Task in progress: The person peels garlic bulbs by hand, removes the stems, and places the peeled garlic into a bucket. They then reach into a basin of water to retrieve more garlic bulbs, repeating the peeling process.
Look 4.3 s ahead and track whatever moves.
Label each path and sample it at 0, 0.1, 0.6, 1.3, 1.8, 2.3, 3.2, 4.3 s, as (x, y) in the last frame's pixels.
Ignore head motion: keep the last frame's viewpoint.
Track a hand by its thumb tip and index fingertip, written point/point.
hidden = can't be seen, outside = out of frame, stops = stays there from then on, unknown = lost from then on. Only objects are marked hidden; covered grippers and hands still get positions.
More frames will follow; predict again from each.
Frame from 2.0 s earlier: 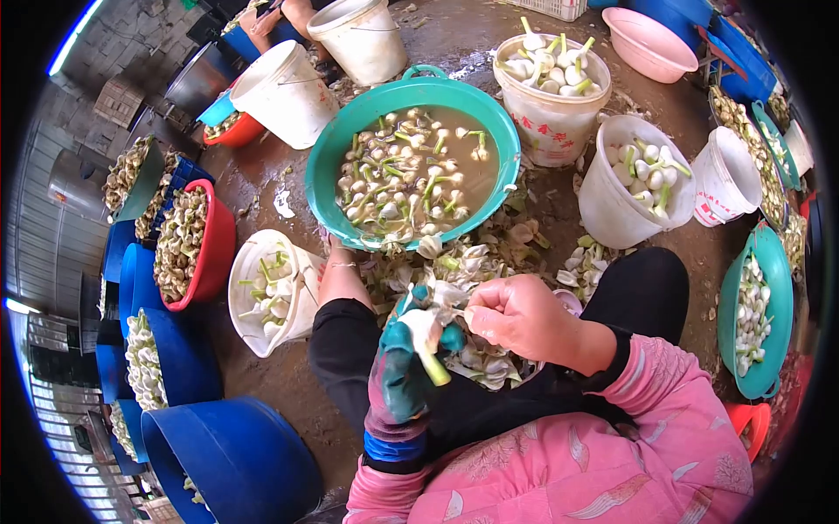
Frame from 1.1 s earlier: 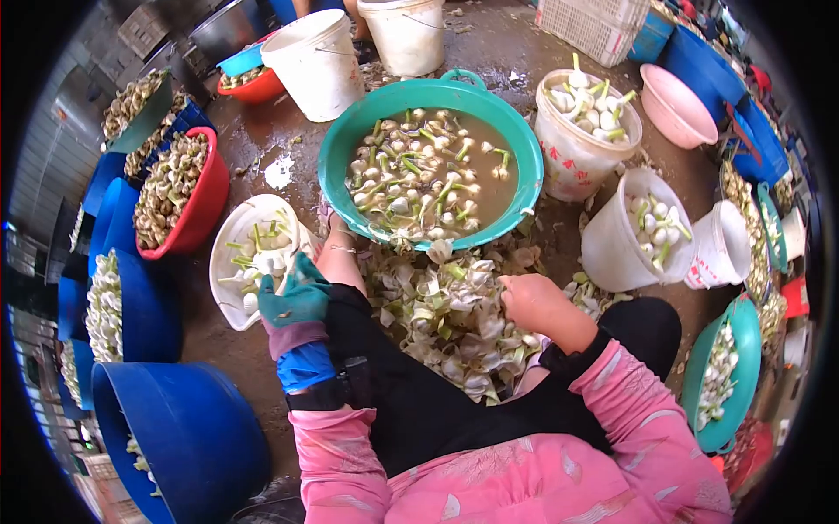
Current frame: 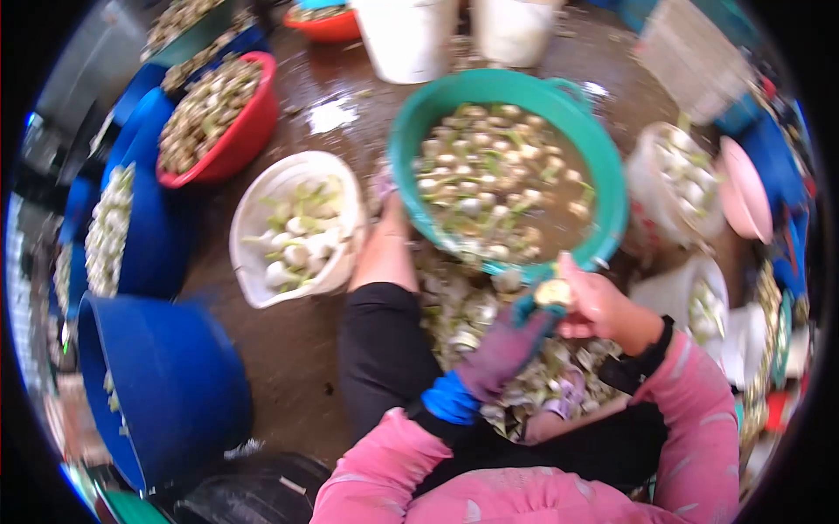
garlic bulb with green stem: (552, 295) (563, 318) (568, 390) (571, 369) (556, 411) (544, 427) (551, 380) (574, 404)
left hand: (553, 310)/(558, 303) (552, 328)/(565, 330) (563, 407)/(568, 376) (569, 390)/(564, 350) (550, 426)/(555, 398) (541, 435)/(555, 383) (559, 397)/(552, 350) (556, 402)/(570, 418)
right hand: (561, 255)/(543, 302) (584, 295)/(566, 331) (587, 410)/(588, 384) (594, 382)/(588, 363) (581, 411)/(580, 409) (597, 414)/(590, 402) (566, 396)/(561, 402) (614, 359)/(598, 372)

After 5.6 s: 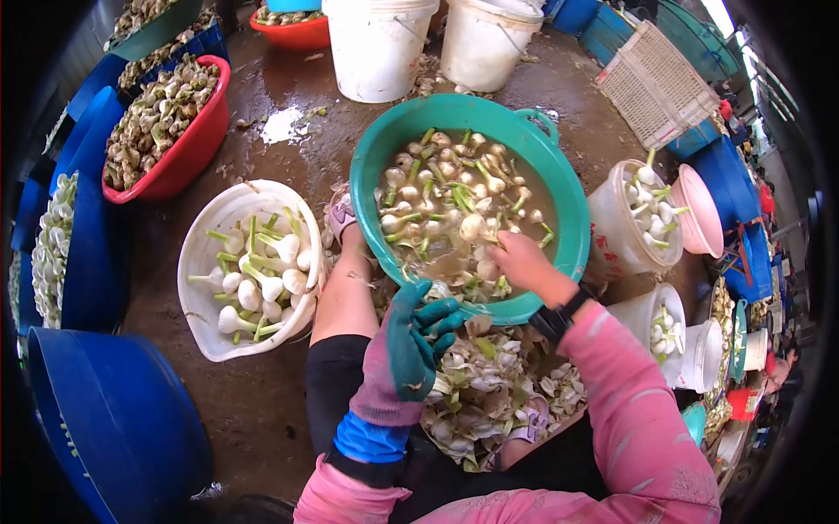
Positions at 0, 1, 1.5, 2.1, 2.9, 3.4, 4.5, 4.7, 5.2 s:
garlic bulb with green stem: (488, 265) (539, 440) (553, 494) (530, 497) (540, 450) (559, 450) (541, 474) (542, 475) (546, 491)
left hand: (408, 287)/(432, 286) (546, 448)/(543, 413) (568, 512)/(566, 454) (529, 519)/(542, 456) (551, 468)/(554, 430) (564, 459)/(567, 411) (546, 487)/(553, 436) (537, 480)/(542, 436) (541, 504)/(553, 456)
right hand: (489, 251)/(497, 251) (572, 444)/(557, 436) (603, 414)/(600, 409) (591, 460)/(574, 456) (574, 437)/(552, 450) (583, 452)/(568, 474) (589, 468)/(570, 483) (558, 497)/(536, 513) (655, 436)/(643, 461)

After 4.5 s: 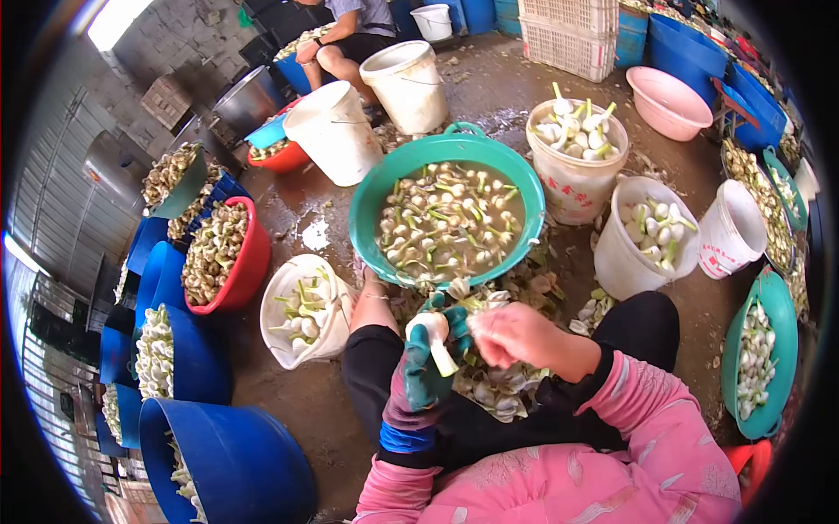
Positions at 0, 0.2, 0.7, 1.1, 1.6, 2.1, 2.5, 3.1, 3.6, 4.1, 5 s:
garlic bulb with green stem: (431, 333) (438, 337) (453, 353) hidden hidden hidden hidden hidden hidden hidden hidden
garlic bulb with green stem: hidden hidden hidden hidden hidden (457, 263) (449, 302) (477, 321) (456, 341) (458, 326) (479, 334)
left hand: (417, 330)/(444, 310) (427, 336)/(451, 318) (426, 349)/(460, 328) (323, 301)/(338, 291) (415, 272)/(431, 271) (431, 273)/(446, 268) (433, 290)/(459, 291) (456, 308)/(482, 311) (431, 313)/(473, 319) (437, 307)/(464, 296) (487, 343)/(490, 328)
right hand: (478, 324)/(482, 348) (457, 353)/(457, 378) (528, 278)/(533, 306) (501, 288)/(511, 284) (484, 246)/(490, 246) (444, 246)/(453, 256) (510, 314)/(516, 305) (491, 325)/(490, 318) (494, 310)/(486, 303) (490, 318)/(487, 326) (500, 326)/(504, 323)

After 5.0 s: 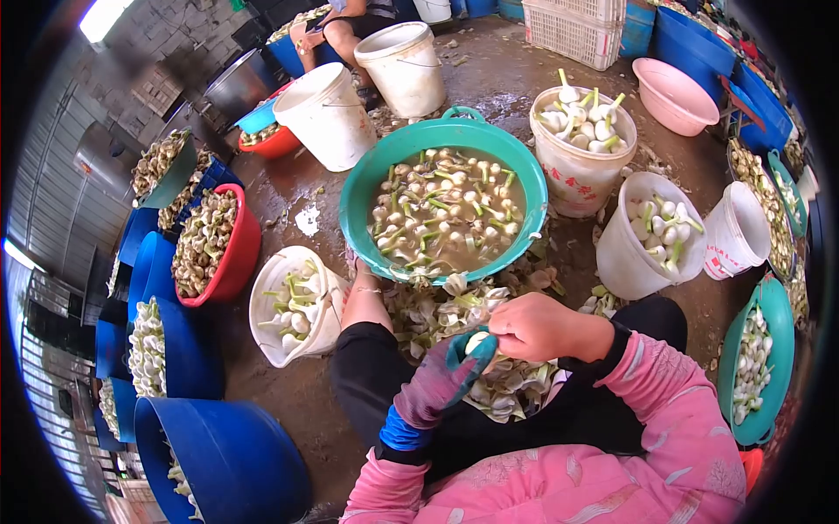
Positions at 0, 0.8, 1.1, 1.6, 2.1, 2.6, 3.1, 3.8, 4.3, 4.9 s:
garlic bulb with green stem: (478, 343) (483, 372) (484, 375) (481, 346) (474, 307) (472, 324) (408, 318) (450, 313) (446, 319) (440, 321)
left hand: (487, 356)/(491, 336) (483, 367)/(484, 351) (480, 364)/(480, 347) (478, 353)/(479, 330) (478, 346)/(468, 312) (400, 316)/(430, 315) (344, 309)/(360, 313) (432, 326)/(444, 312) (409, 329)/(431, 320) (394, 316)/(420, 309)
right hand: (501, 336)/(506, 332) (494, 360)/(496, 349) (492, 372)/(501, 354) (491, 327)/(490, 343) (480, 313)/(479, 318) (491, 318)/(489, 333) (498, 308)/(515, 301) (470, 298)/(479, 313) (506, 286)/(521, 290) (458, 331)/(470, 339)

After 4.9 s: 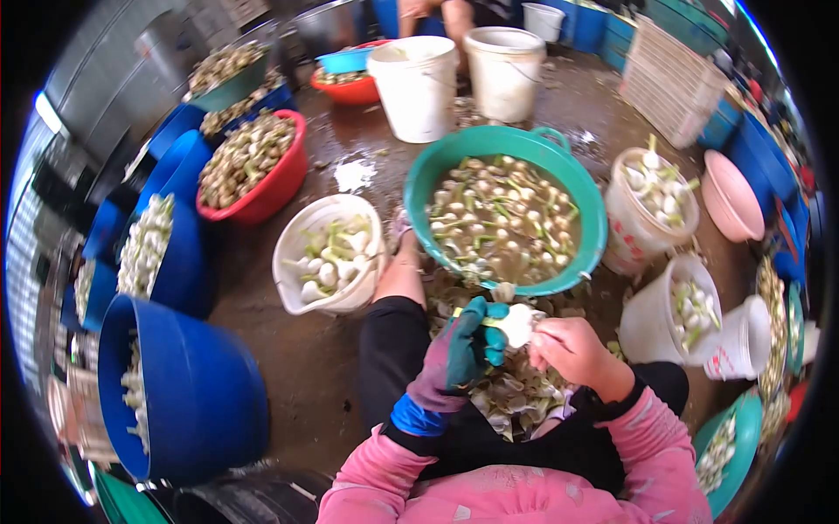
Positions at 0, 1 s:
garlic bulb with green stem: (516, 325) (344, 250)
left hand: (473, 305)/(498, 307) (376, 254)/(389, 253)
right hand: (533, 340)/(538, 351) (562, 280)/(554, 283)

